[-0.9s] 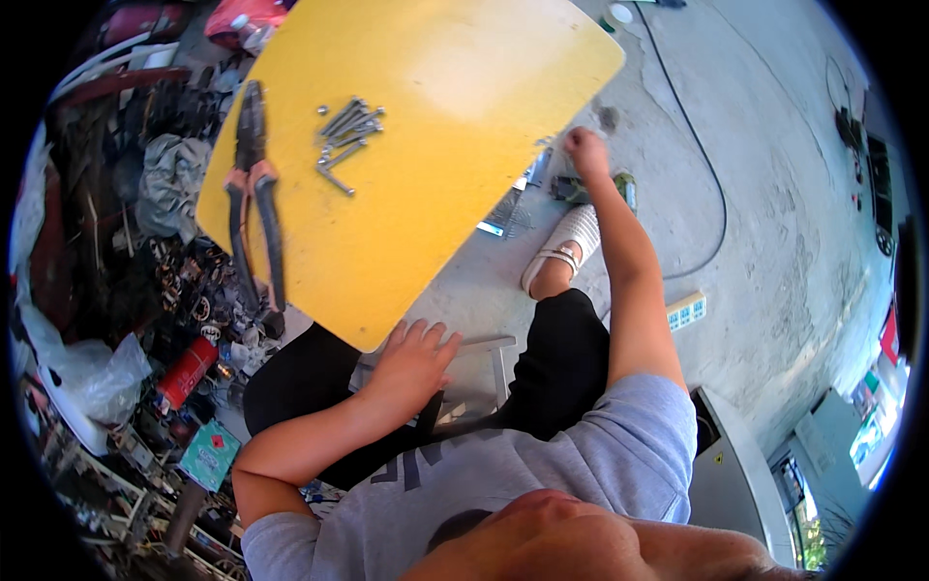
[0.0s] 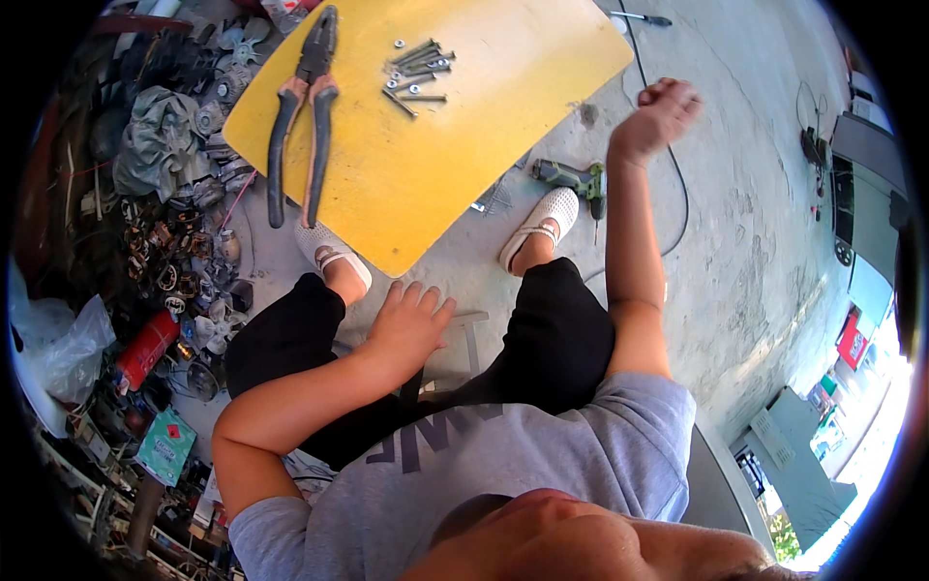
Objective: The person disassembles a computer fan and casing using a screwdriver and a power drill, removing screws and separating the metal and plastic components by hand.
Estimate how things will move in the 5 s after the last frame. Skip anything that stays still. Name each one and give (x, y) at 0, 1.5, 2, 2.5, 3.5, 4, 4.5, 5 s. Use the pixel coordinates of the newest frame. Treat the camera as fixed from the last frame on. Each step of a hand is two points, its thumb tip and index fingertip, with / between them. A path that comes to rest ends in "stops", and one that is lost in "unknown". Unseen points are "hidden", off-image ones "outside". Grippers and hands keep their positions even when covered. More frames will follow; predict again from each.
left hand: (439, 343)/(450, 300) (459, 332)/(463, 296) (349, 273)/(341, 264) (338, 277)/(357, 278) (356, 263)/(365, 260) (279, 264)/(274, 265) stops
right hand: (666, 83)/(655, 77) (539, 203)/(559, 173) (594, 252)/(614, 243) (684, 247)/(676, 238) (646, 257)/(655, 240) (645, 262)/(658, 248) stops

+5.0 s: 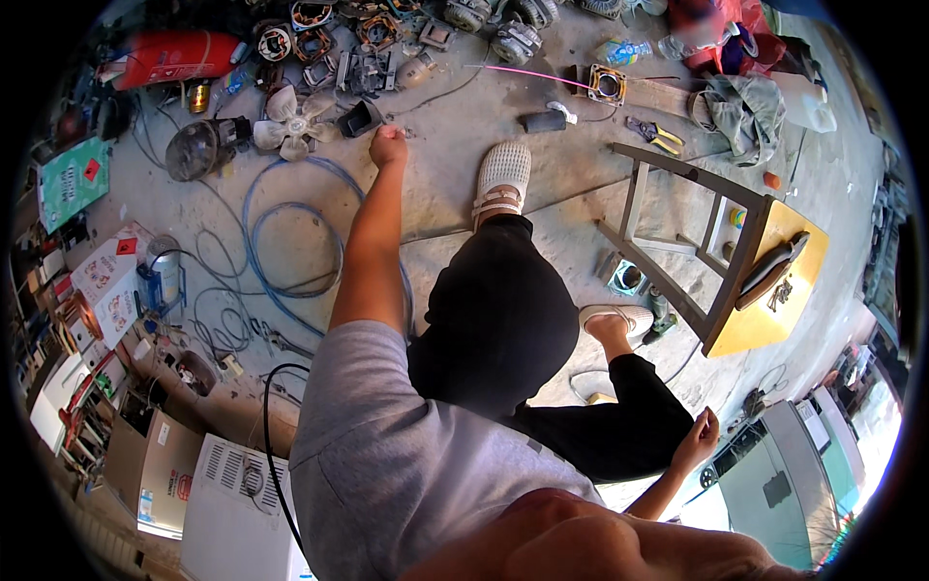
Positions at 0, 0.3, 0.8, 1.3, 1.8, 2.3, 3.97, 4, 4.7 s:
small metal screw: (402, 132) (398, 127) (482, 143) (627, 193) (784, 288) hidden hidden hidden hidden
grey metal motor bracket: hidden hidden hidden hidden hidden hidden (338, 94) (329, 104) (324, 119)
left hand: (400, 131)/(394, 130) (406, 127)/(401, 128) (466, 147)/(463, 144) (590, 226)/(610, 214) (470, 198)/(473, 193) (461, 217)/(466, 220) (362, 95)/(331, 93) (358, 100)/(327, 99) (356, 130)/(351, 111)
right hand: (706, 412)/(708, 409) (707, 412)/(709, 408) (658, 384)/(662, 374) (586, 176)/(570, 165) (776, 299)/(778, 295) (773, 294)/(786, 283) (706, 416)/(697, 411) stops

